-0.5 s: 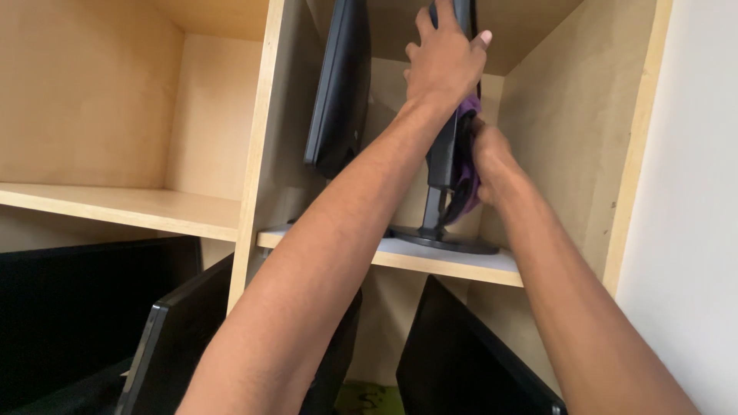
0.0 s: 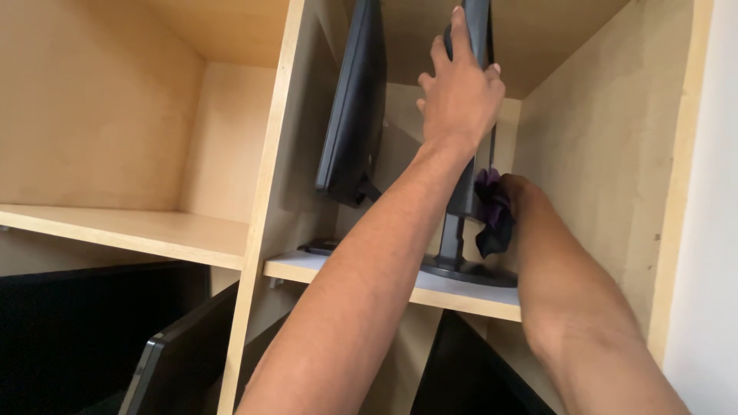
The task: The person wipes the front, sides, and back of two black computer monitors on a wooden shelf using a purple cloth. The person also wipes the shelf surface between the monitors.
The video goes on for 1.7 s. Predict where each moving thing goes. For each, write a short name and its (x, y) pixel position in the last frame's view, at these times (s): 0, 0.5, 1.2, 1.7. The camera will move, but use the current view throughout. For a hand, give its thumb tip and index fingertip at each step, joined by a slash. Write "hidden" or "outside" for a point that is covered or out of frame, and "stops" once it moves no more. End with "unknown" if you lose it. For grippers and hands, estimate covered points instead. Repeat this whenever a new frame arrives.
purple cloth: (494, 210) (503, 211) (395, 276) (230, 279)
left hand: (494, 68)/(453, 7) (503, 59)/(459, 27) (525, 146)/(476, 59) (430, 173)/(399, 140)
right hand: (488, 184)/(476, 192) (506, 171)/(500, 168) (420, 310)/(428, 281) (247, 259)/(261, 248)

